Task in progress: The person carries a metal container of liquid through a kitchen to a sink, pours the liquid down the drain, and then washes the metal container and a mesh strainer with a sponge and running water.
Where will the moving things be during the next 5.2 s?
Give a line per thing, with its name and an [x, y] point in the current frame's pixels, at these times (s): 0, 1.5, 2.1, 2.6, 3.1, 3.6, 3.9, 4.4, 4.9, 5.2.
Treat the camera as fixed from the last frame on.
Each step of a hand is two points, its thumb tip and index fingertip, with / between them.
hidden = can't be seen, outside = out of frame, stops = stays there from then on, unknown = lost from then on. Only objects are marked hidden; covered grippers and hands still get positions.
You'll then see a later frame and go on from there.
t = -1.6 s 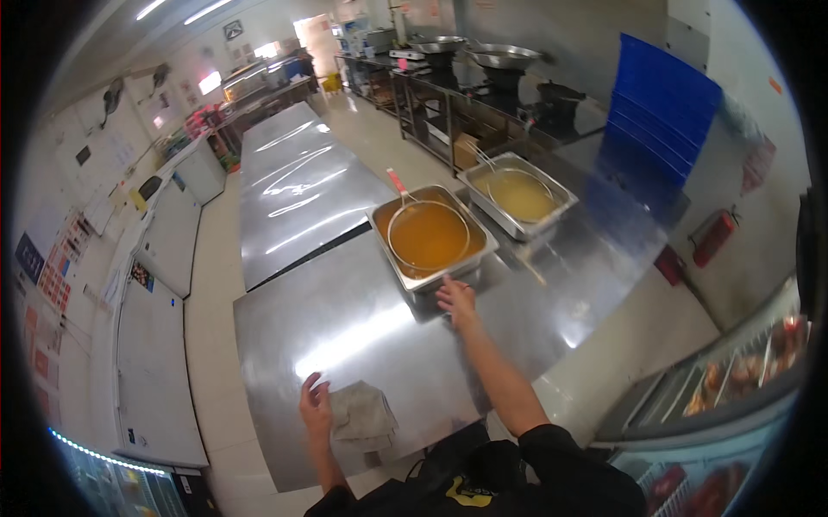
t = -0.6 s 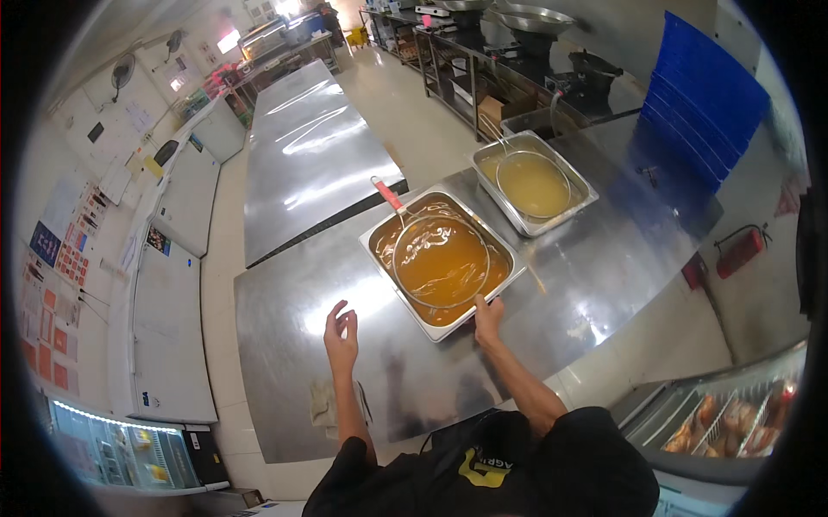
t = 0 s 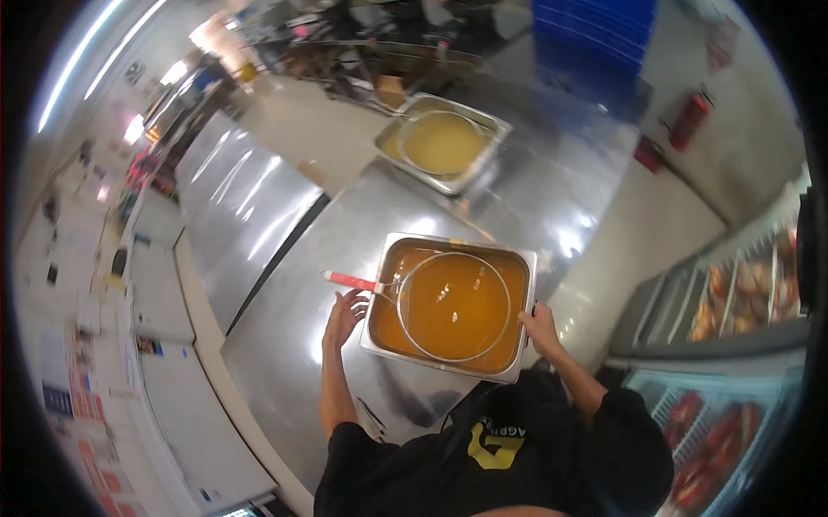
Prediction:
rectangular steel food pan: [449, 308] [677, 209] [715, 157] [743, 169] [771, 202] [796, 250] [800, 278] hidden hidden hidden
mesh strainer with red handle: [453, 306] [678, 210] [716, 157] [744, 169] [771, 202] [797, 248] [801, 276] hidden hidden hidden
left hand: [339, 293]/[366, 292] [632, 167]/[630, 165] [689, 118]/[687, 119] [729, 135]/[727, 138] [768, 174]/[767, 179] [794, 224]/[793, 229] [800, 255]/[800, 259] unknown
right hand: [521, 318]/[518, 315] [706, 240]/[709, 234] [735, 189]/[738, 193] [754, 201]/[758, 207] [771, 230]/[773, 241] [796, 272]/[797, 281] [799, 299]/[798, 308] unknown

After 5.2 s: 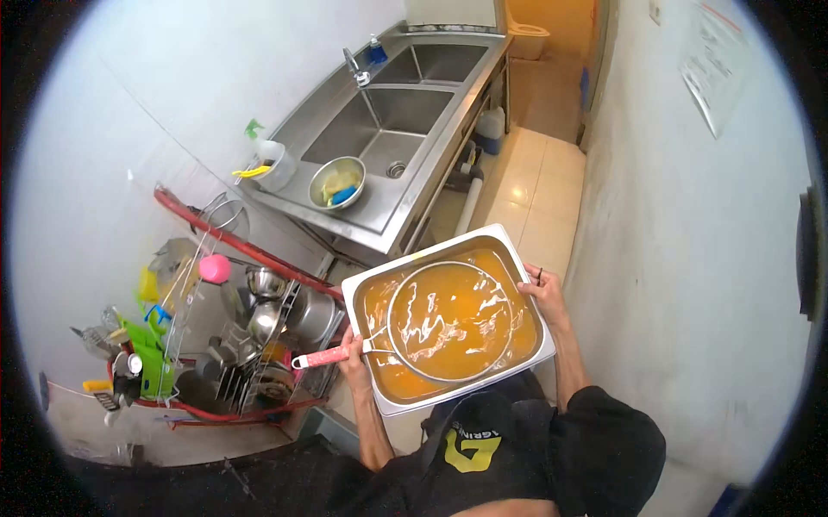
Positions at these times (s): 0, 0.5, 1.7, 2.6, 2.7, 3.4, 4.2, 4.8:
rectangular steel food pan: [448, 319] [461, 190] [417, 178] [436, 226] [435, 226] [431, 221] [415, 184] [398, 157]
mesh strainer with red handle: [450, 321] [464, 190] [418, 179] [440, 229] [440, 228] [434, 223] [417, 185] [398, 158]
small metal drain basket: [396, 168] [396, 168] [396, 168] [393, 176] [392, 178] [328, 117] [324, 108] [324, 108]
left hand: [356, 339]/[355, 324] [394, 210]/[388, 211] [419, 230]/[409, 243] [433, 252]/[426, 269] [433, 249]/[425, 266] [432, 246]/[424, 264] [426, 244]/[419, 259] [407, 196]/[399, 205]
right hand: [520, 288]/[520, 264] [512, 161]/[509, 153] [407, 146]/[394, 146] [406, 189]/[402, 186] [406, 191]/[402, 188] [336, 129]/[332, 129] [398, 144]/[400, 153] [380, 132]/[375, 138]

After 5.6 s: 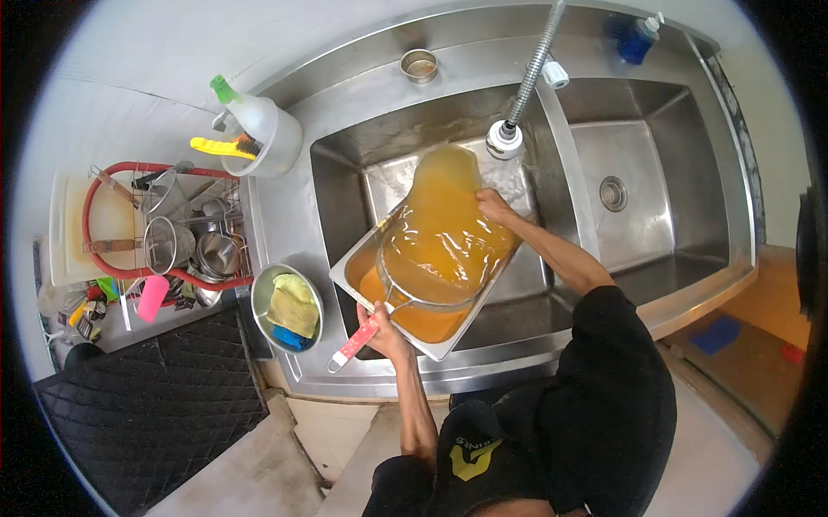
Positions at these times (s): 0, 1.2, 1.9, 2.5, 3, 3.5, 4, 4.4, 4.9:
rectangular steel food pan: [427, 265] [405, 259] [413, 257] [411, 252] [401, 251] [397, 244] [396, 246] [398, 247] [403, 248]
mesh strainer with red handle: [433, 256] [415, 258] [420, 253] [426, 251] [482, 207] [487, 191] [479, 197] stops
flexible faucet spray head: [503, 138] [503, 138] [503, 138] [503, 138] [503, 138] [503, 138] [490, 142] [472, 148] [474, 157]
left hand: [379, 304]/[361, 300] [394, 261]/[372, 252] [400, 253]/[375, 244] [406, 256]/[387, 243] [390, 264]/[373, 240] [389, 257]/[373, 231] [386, 255]/[369, 235] [384, 250]/[369, 234] [382, 262]/[368, 235]
right hand: [470, 203]/[469, 204] [546, 86]/[519, 93] [534, 84]/[552, 82] [389, 251]/[386, 233] [490, 258]/[485, 243] [515, 247]/[517, 243] [477, 134]/[491, 111] [471, 127]/[473, 124] [472, 134]/[472, 128]

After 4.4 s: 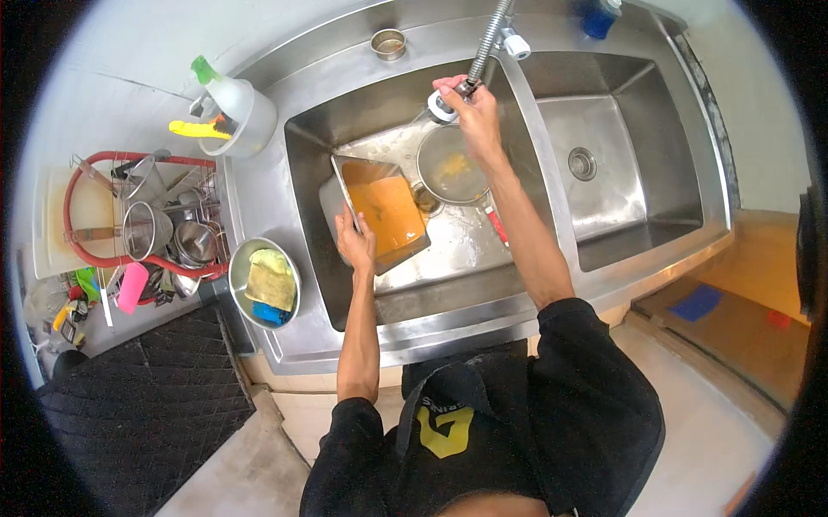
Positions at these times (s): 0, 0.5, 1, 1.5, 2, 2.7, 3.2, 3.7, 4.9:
rectangular steel food pan: [375, 213] [380, 214] [382, 214] [386, 205] [398, 215] [400, 215] [400, 213] [400, 213] [385, 220]
flexible faucet spray head: [445, 105] [445, 111] [446, 110] [450, 119] [450, 116] [452, 112] [458, 120] [453, 114] [442, 106]
left hand: [362, 216]/[347, 201] [359, 229]/[345, 201] [360, 230]/[344, 202] [363, 208]/[349, 180] [375, 200]/[361, 176] [378, 196]/[365, 172] [379, 190]/[366, 167] [375, 191]/[363, 166] [333, 198]/[335, 177]
right hand: [444, 88]/[446, 86] [446, 93]/[445, 88] [439, 94]/[442, 92] [439, 100]/[440, 98] [440, 98]/[442, 97] [440, 96]/[442, 92] [443, 104]/[446, 103] [440, 96]/[442, 95] [429, 88]/[430, 88]

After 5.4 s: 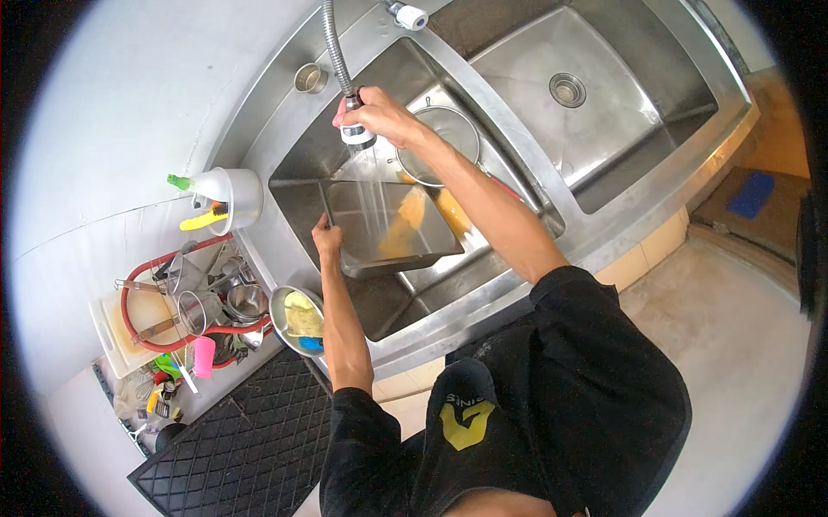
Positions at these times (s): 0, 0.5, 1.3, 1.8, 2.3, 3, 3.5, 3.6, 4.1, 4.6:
rectangular steel food pan: [388, 227] [389, 226] [394, 219] [393, 220] [383, 221] [371, 193] [406, 185] [406, 184] [407, 183] [399, 199]
flexible faucet spray head: [357, 132] [349, 129] [366, 108] [395, 110] [367, 106] [370, 115] [376, 112] [368, 111] [362, 116] [367, 112]
left hand: [336, 227]/[331, 207] [337, 223]/[334, 206] [347, 212]/[341, 197] [354, 214]/[340, 198] [352, 217]/[339, 204] [405, 188]/[381, 162] [460, 163]/[445, 139] [462, 164]/[447, 142] [463, 167]/[451, 146] [446, 185]/[433, 167]
right hand: [337, 118]/[340, 118] [335, 118]/[340, 116] [351, 109]/[353, 103] [369, 105]/[376, 97] [352, 104]/[356, 96] [354, 104]/[361, 98] [360, 105]/[364, 97] [354, 104]/[358, 96] stops

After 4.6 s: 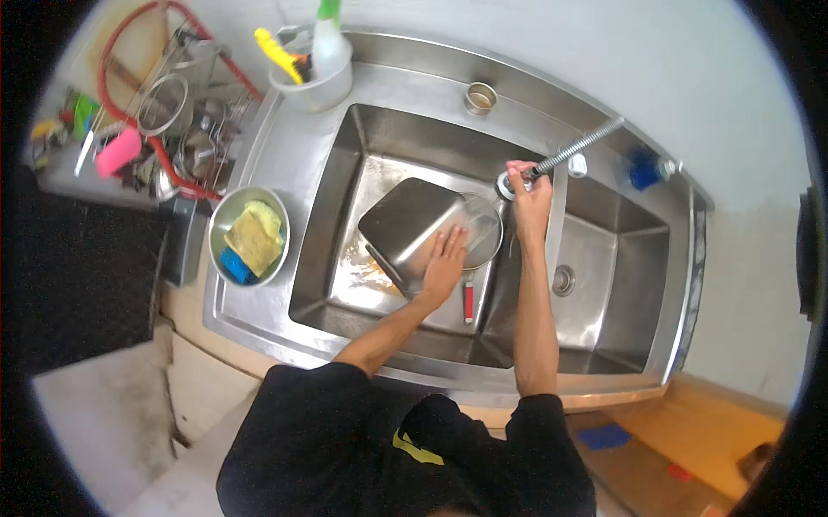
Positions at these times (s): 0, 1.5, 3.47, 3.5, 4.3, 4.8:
rectangular steel food pan: [414, 235] [407, 200] [387, 199] stops
left hand: [456, 263]/[462, 243] [382, 225]/[384, 222] [360, 217]/[361, 216] [359, 218]/[361, 216] [353, 219]/[352, 219] [352, 220]/[353, 220]

